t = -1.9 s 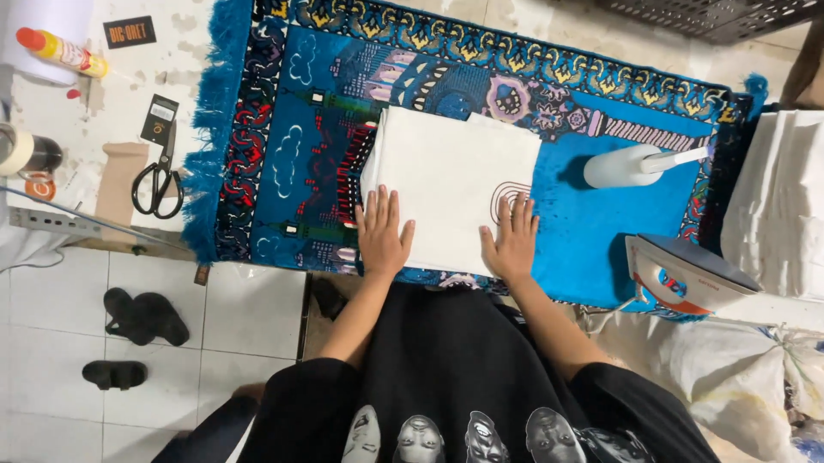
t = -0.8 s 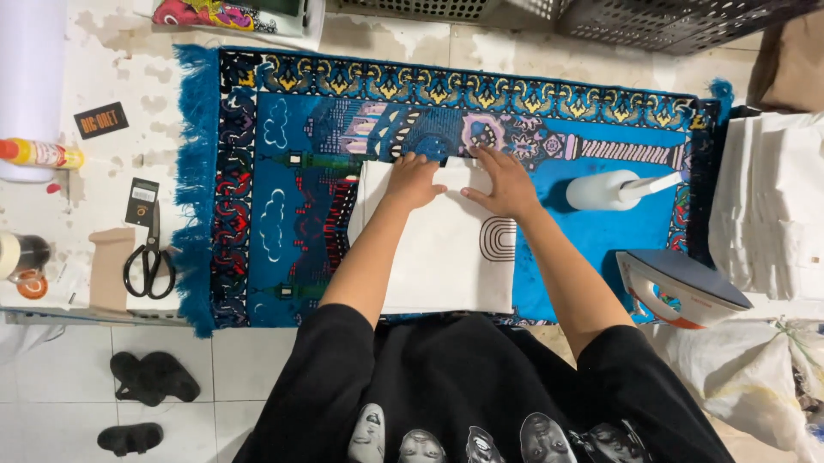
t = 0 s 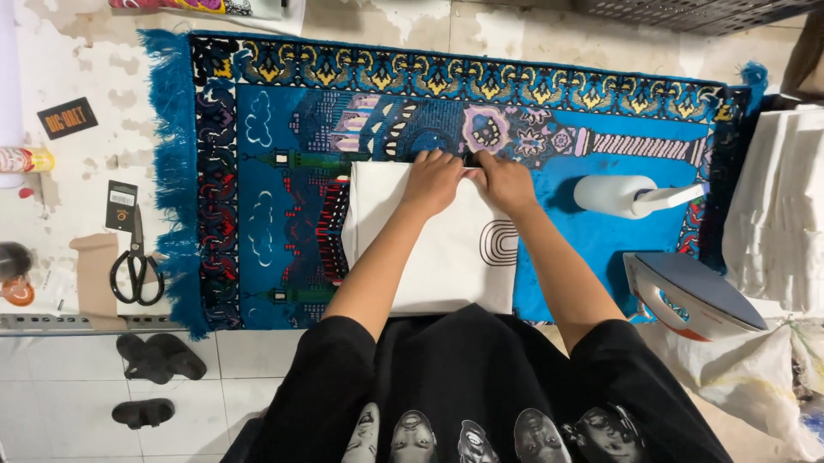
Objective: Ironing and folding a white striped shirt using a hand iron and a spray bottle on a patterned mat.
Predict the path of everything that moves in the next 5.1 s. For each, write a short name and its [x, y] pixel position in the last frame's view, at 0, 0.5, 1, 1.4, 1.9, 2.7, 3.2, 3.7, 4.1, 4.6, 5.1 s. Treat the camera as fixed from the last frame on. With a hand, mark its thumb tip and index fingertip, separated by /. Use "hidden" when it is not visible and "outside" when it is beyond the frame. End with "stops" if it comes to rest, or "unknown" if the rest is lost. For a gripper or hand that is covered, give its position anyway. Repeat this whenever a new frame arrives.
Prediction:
white folded shirt with striped print: [435, 239] [432, 236] [436, 241] [437, 242] [439, 238] [439, 238] [440, 235] [446, 224] [445, 228] [443, 233] [442, 234]
white spray bottle: [623, 197] [623, 197] [623, 197] [623, 197] [623, 197] [629, 198] [525, 345] [467, 350] [454, 348] [499, 343] [463, 391]
left hand: [463, 172]/[456, 174] [489, 203]/[491, 169] [486, 208]/[488, 174] [410, 245]/[392, 214] [397, 301]/[381, 274] [391, 362]/[370, 354] [373, 321]/[364, 312] [378, 297]/[375, 291] [371, 306]/[371, 302] [372, 314]/[367, 311] [374, 320]/[368, 308]
right hand: [468, 171]/[480, 164] [527, 204]/[545, 190] [501, 222]/[520, 192] [486, 240]/[509, 207] [507, 293]/[524, 265] [631, 173]/[688, 165] [500, 351]/[501, 327] [445, 349]/[446, 329] [434, 343]/[438, 333] [490, 327]/[503, 322] [436, 386]/[442, 370]

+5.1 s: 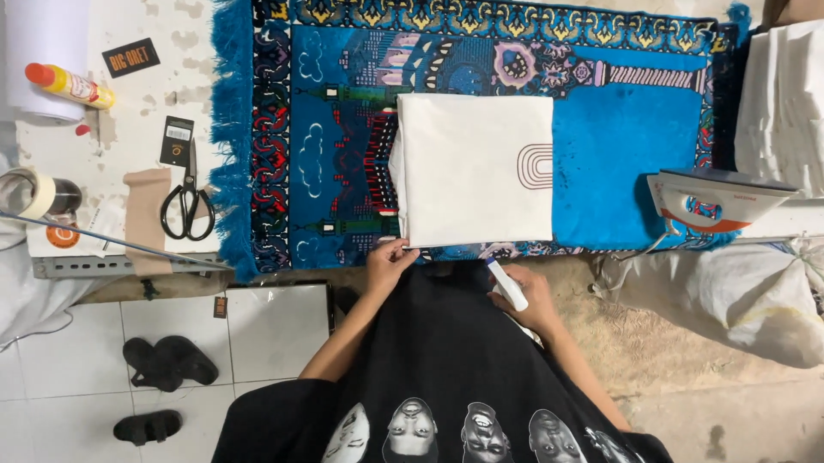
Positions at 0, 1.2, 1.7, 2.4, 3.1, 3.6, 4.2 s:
white spray bottle: [515, 300] [513, 255] [497, 282] [550, 264] [492, 255] [576, 292] [621, 110]
left hand: [416, 250]/[407, 243] [412, 242]/[408, 239] [412, 246]/[407, 241] [406, 237]/[405, 237] [401, 245]/[408, 241] [412, 241]/[404, 238] [411, 243]/[405, 238]
right hand: [489, 295]/[493, 280] [492, 241]/[508, 223] [471, 279]/[477, 260] [535, 247]/[549, 240] [470, 252]/[473, 238] [562, 276]/[570, 270] [616, 99]/[661, 74]

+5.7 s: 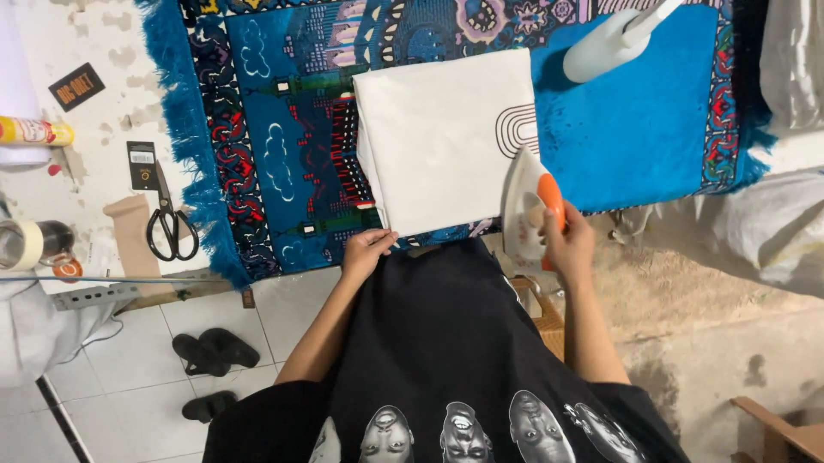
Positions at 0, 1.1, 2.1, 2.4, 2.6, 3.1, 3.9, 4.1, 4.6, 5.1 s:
white folded shirt with striped print: [448, 141] [443, 145] [445, 145] [445, 144] [443, 145] [432, 146] [432, 138] [440, 133] [445, 138] [432, 131]
white and orange hand iron: [533, 212] [492, 198] [408, 193] [391, 136] [388, 116] [416, 208] [494, 104] [443, 122] [384, 114] [403, 168]
left hand: [396, 235]/[389, 229] [391, 238]/[389, 231] [393, 242]/[394, 236] [393, 235]/[393, 233] [391, 233]/[394, 237] [344, 142]/[345, 143] [362, 86]/[360, 98] [356, 87]/[358, 91] [344, 83]/[349, 84] [373, 179]/[378, 143]
right hand: [548, 209]/[555, 198] [490, 201]/[503, 190] [400, 192]/[417, 181] [377, 119]/[396, 119] [377, 89]/[388, 104] [405, 210]/[422, 195] [499, 84]/[503, 92] [435, 104]/[451, 103] [371, 102]/[383, 107] [398, 170]/[416, 169]

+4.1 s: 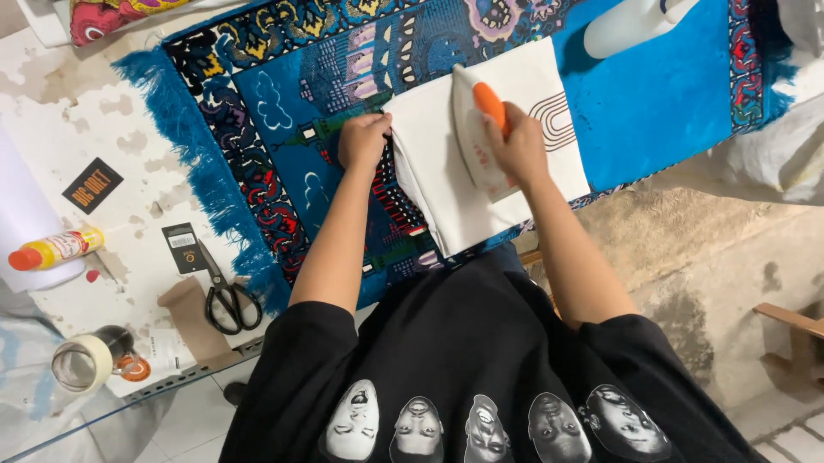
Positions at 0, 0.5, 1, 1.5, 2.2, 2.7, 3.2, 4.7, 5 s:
white and orange hand iron: [487, 131] [431, 141] [460, 189] [549, 96] [456, 205] [429, 171] [471, 215] [571, 197] [496, 227]
left hand: [389, 116]/[389, 119] [373, 115]/[375, 113] [435, 208]/[433, 171] [429, 193]/[420, 153] [418, 194]/[380, 149] [409, 189]/[375, 150] [420, 187]/[407, 148] [414, 185]/[402, 147] [412, 185]/[394, 148]
right hand: [480, 117]/[493, 111] [421, 134]/[430, 133] [458, 193]/[473, 186] [560, 65]/[572, 86] [451, 210]/[464, 207] [420, 167]/[438, 171] [467, 221]/[485, 221] [585, 186]/[594, 199] [494, 230]/[511, 229]

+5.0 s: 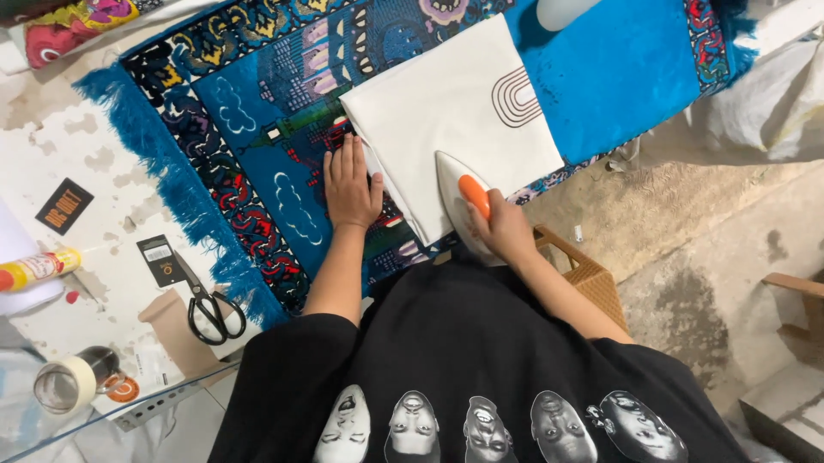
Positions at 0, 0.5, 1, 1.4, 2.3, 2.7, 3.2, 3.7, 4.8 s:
white and orange hand iron: [471, 207] [394, 121] [408, 186] [386, 146] [398, 110] [496, 189] [482, 96] [454, 105] [549, 150]
left hand: [380, 172]/[358, 137] [375, 187]/[356, 157] [379, 193]/[365, 163] [369, 193]/[352, 163] [402, 211]/[398, 176] [403, 210]/[400, 172] [399, 209]/[392, 169] [402, 211]/[375, 165] [412, 215]/[397, 167]
right hand: [469, 210]/[487, 208] [374, 102]/[404, 105] [398, 182]/[424, 180] [370, 137]/[397, 138] [383, 85]/[406, 88] [491, 187]/[516, 186] [475, 81]/[499, 86] [438, 91]/[465, 96] [554, 132]/[574, 146]

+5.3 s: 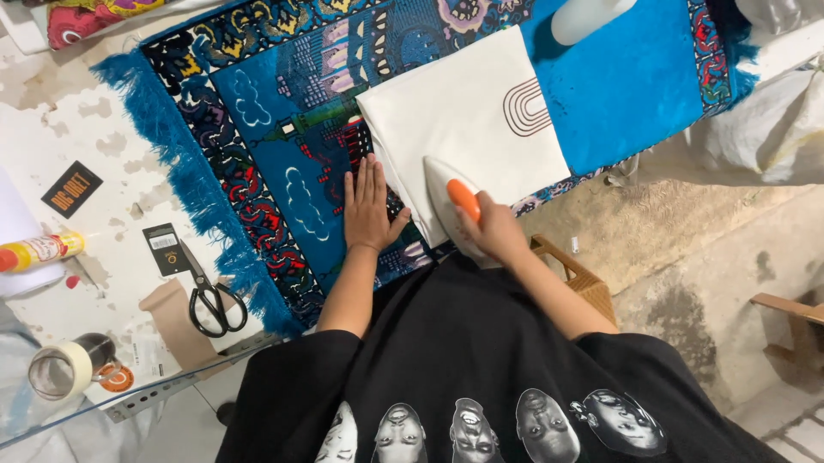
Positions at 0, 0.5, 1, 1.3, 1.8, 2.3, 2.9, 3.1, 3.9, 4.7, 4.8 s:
white and orange hand iron: [461, 211] [387, 140] [501, 72] [506, 76] [427, 182] [540, 165] [455, 202] [436, 168] [428, 114] [478, 159] [459, 190]
left hand: [411, 207]/[380, 162] [403, 204]/[363, 162] [410, 207]/[402, 170] [409, 207]/[382, 163] [389, 199]/[366, 162] [407, 205]/[400, 164] [400, 200]/[380, 161] [401, 199]/[378, 160] [408, 203]/[395, 160] [403, 199]/[389, 159] [404, 200]/[388, 160]
right hand: [458, 215]/[476, 210] [373, 124]/[399, 128] [500, 43]/[522, 52] [506, 39]/[520, 58] [424, 180]/[443, 181] [540, 156]/[559, 169] [452, 205]/[473, 205] [427, 166]/[452, 168] [416, 97]/[441, 101] [469, 155]/[483, 153] [451, 190]/[469, 189]

